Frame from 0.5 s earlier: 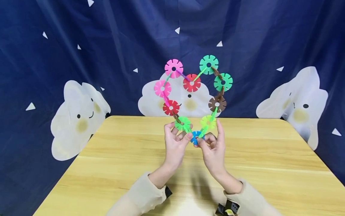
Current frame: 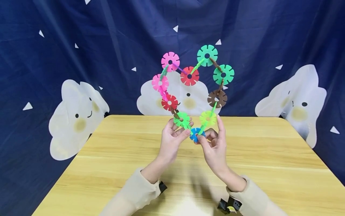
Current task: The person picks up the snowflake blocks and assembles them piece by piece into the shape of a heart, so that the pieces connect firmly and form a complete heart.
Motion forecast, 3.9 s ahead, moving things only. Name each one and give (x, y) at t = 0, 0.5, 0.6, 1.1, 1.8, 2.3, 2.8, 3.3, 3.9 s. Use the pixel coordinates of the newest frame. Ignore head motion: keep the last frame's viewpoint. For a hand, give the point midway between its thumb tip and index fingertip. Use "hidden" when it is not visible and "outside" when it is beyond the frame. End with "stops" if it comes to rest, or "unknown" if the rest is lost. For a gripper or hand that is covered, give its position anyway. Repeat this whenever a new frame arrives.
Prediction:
heart of colorful snowflake blocks: (193, 93) (189, 94) (189, 94) (190, 88) (199, 96) (199, 106) (200, 118) (199, 131) hidden
left hand: (187, 122) (186, 123) (186, 122) (188, 120) (183, 120) (188, 126) (190, 132) (191, 141) unknown
right hand: (207, 126) (206, 126) (207, 126) (207, 120) (207, 125) (207, 130) (208, 137) (207, 144) unknown

